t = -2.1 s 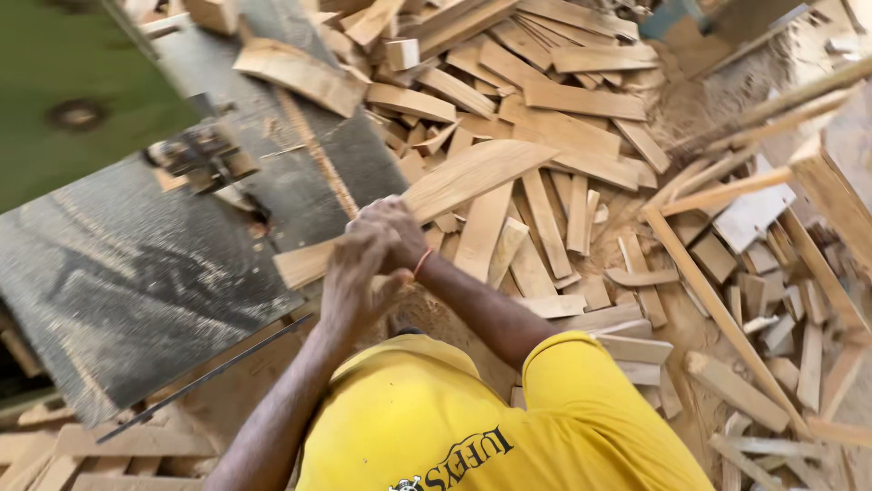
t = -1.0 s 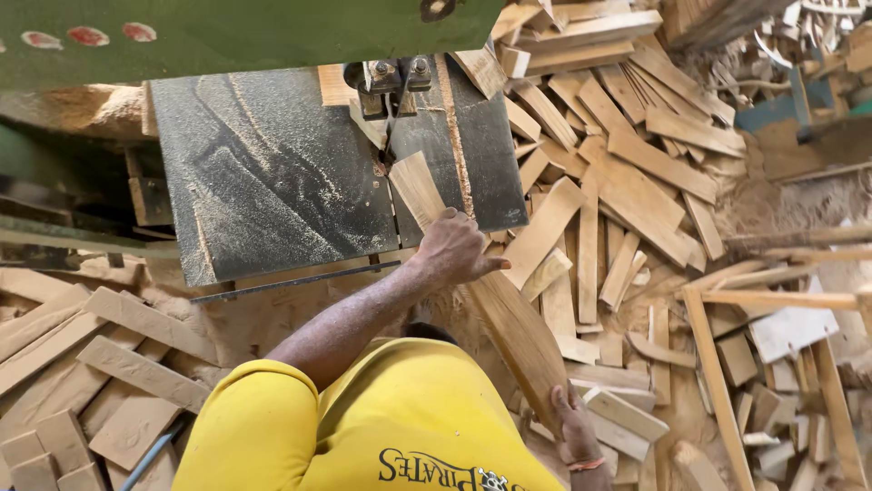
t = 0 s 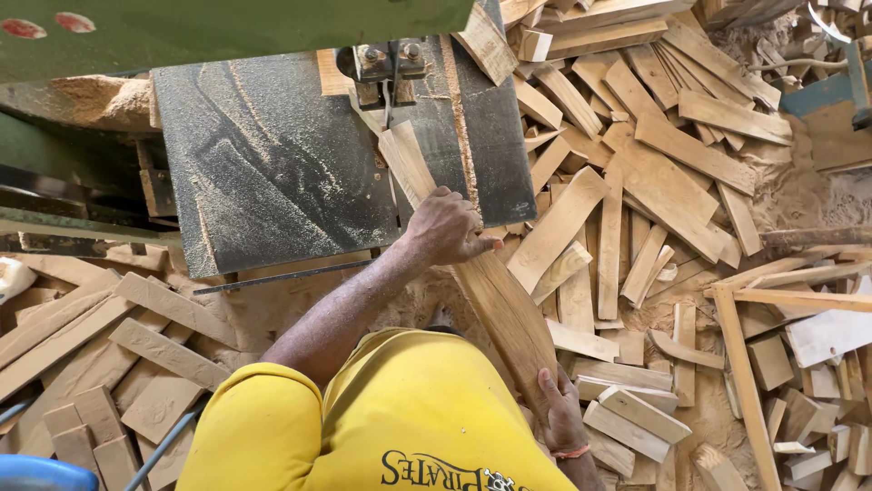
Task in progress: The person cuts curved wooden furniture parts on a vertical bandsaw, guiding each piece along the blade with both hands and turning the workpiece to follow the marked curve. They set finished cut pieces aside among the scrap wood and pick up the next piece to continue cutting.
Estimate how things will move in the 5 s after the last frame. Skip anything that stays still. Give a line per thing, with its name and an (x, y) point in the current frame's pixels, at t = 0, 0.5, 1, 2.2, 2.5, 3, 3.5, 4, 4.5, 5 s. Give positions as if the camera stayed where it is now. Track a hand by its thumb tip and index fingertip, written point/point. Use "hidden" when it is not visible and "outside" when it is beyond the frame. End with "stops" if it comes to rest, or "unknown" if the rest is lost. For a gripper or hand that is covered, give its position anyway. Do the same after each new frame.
long curved wooden plank: (478, 273) (481, 272) (474, 271) (468, 263) (467, 261) (467, 258) (461, 254) (457, 250) stops
left hand: (500, 247)/(455, 239) (499, 249)/(454, 239) (496, 245)/(450, 237) (489, 233)/(448, 228) (487, 231)/(447, 225) (484, 226)/(443, 222) (479, 219)/(440, 218) (484, 253)/(447, 237) (497, 272)/(465, 241) (493, 267)/(464, 237)
right hand: (545, 371)/(536, 356) (543, 372)/(536, 360) (535, 374)/(527, 363) (525, 365)/(521, 352) (524, 363)/(520, 349) (521, 359)/(518, 346) (515, 356)/(512, 342) (508, 352)/(503, 338) (503, 351)/(496, 341) (494, 350)/(490, 340)

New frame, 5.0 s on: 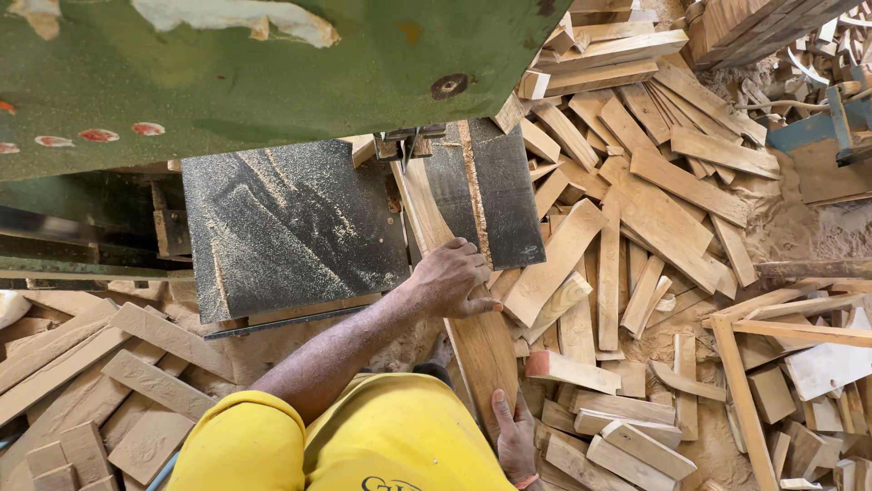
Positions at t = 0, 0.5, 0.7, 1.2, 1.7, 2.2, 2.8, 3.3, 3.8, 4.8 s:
long curved wooden plank: (459, 284) (455, 282) (452, 282) (448, 278) (447, 274) (445, 269) (442, 266) (438, 260) (430, 254) (425, 235)
left hand: (501, 309)/(471, 277) (494, 306)/(466, 279) (490, 307)/(464, 279) (487, 305)/(458, 278) (484, 301)/(458, 274) (480, 297)/(456, 273) (478, 312)/(451, 282) (479, 325)/(464, 295) (475, 318)/(458, 290) (467, 306)/(454, 279)
right hand: (501, 391)/(496, 379) (492, 391)/(487, 380) (488, 391)/(485, 380) (480, 391)/(476, 379) (475, 386)/(474, 373) (470, 384)/(469, 371) (464, 379)/(463, 366) (457, 373)/(455, 362) (450, 368)/(452, 354) (439, 354)/(443, 340)

